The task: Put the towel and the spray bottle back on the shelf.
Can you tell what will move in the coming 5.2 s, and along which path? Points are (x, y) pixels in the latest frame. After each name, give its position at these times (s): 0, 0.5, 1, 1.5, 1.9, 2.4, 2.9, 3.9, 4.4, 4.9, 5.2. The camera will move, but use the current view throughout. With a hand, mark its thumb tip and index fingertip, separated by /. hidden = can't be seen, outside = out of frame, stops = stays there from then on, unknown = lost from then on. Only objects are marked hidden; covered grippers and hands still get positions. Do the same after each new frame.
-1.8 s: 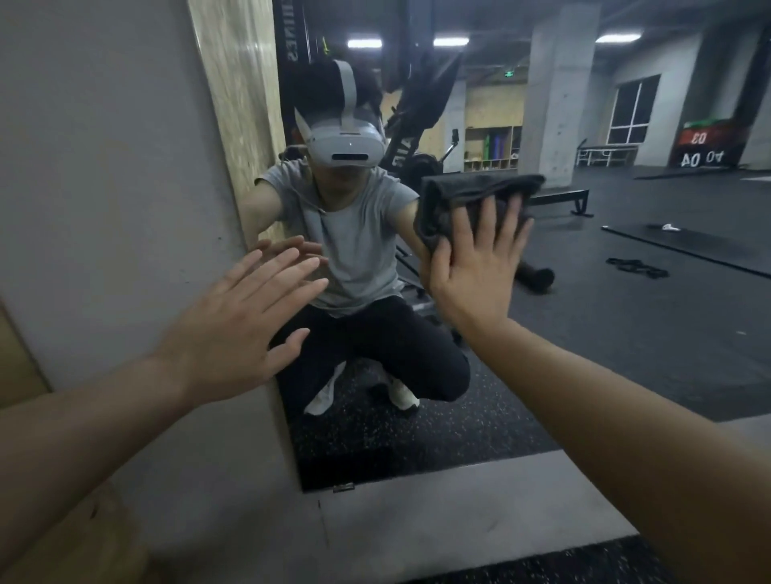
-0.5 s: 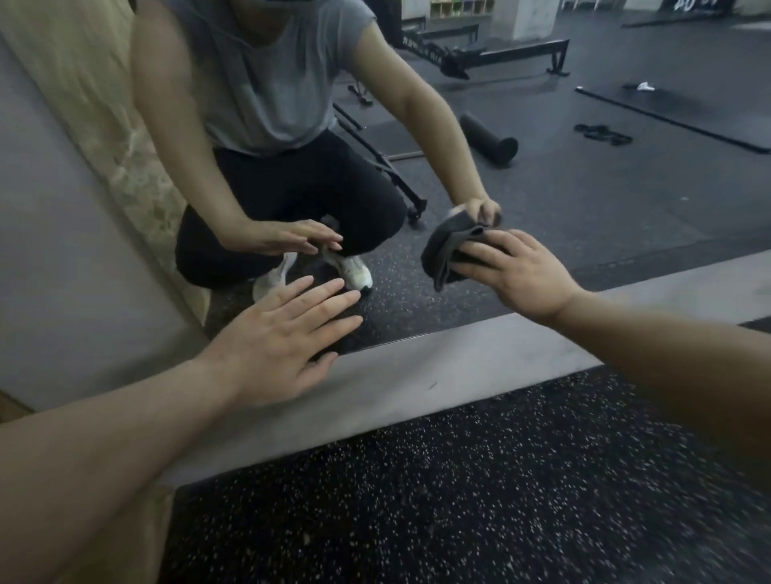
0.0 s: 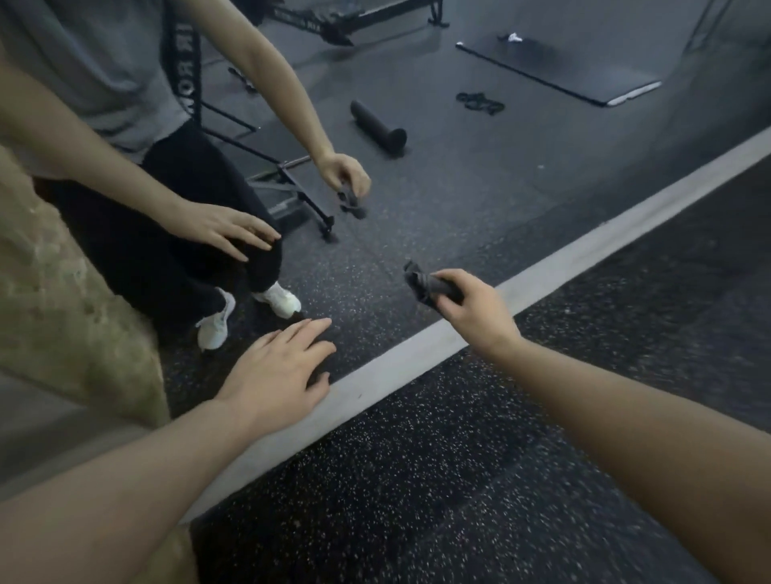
dark gray towel: (429, 285) (700, 177) outside outside outside outside outside outside outside outside outside
left hand: (330, 372)/(334, 351) (547, 143)/(539, 129) outside outside outside outside outside outside outside outside outside
right hand: (435, 296)/(431, 279) (732, 137)/(695, 161) outside outside outside outside outside outside outside outside outside

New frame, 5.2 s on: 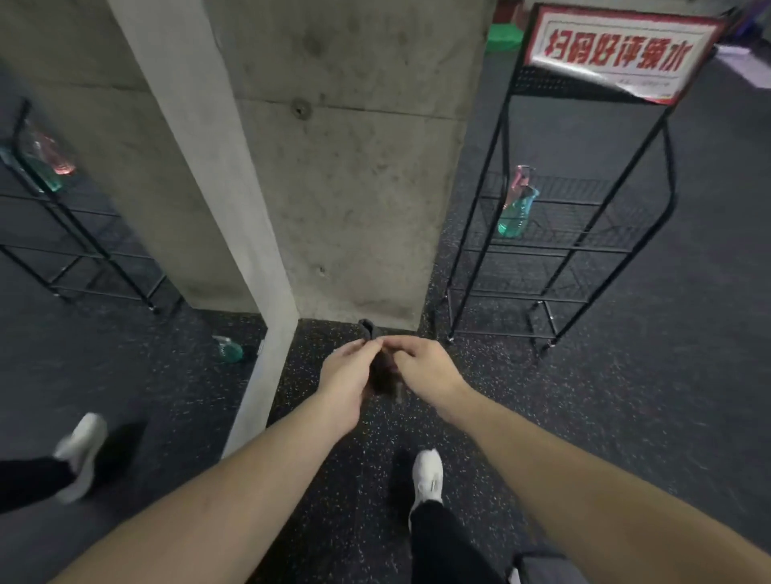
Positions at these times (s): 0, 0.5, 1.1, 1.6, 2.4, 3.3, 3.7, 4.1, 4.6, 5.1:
dark gray towel: (381, 364) (337, 269) (310, 318) (316, 350) (371, 238) (569, 136) (566, 130) (552, 143) (575, 135) (598, 169)
green spray bottle with gray trigger and pale nozzle: (347, 362) (347, 362) (347, 362) (343, 362) (402, 259) (606, 175) (578, 174) (550, 195) (553, 201) (553, 201)
left hand: (384, 341)/(380, 340) (329, 273)/(332, 270) (308, 311)/(308, 311) (314, 345)/(313, 345) (369, 233)/(371, 227) (564, 123)/(575, 113) (565, 119)/(568, 112) (551, 135)/(551, 129) (570, 129)/(579, 119) (585, 157)/(586, 155)
right hand: (399, 355)/(374, 341) (346, 276)/(328, 261) (341, 314)/(339, 309) (345, 355)/(344, 353) (408, 244)/(409, 246) (620, 145)/(623, 155) (586, 151)/(591, 158) (561, 180)/(561, 183) (572, 162)/(563, 149) (605, 160)/(602, 162)

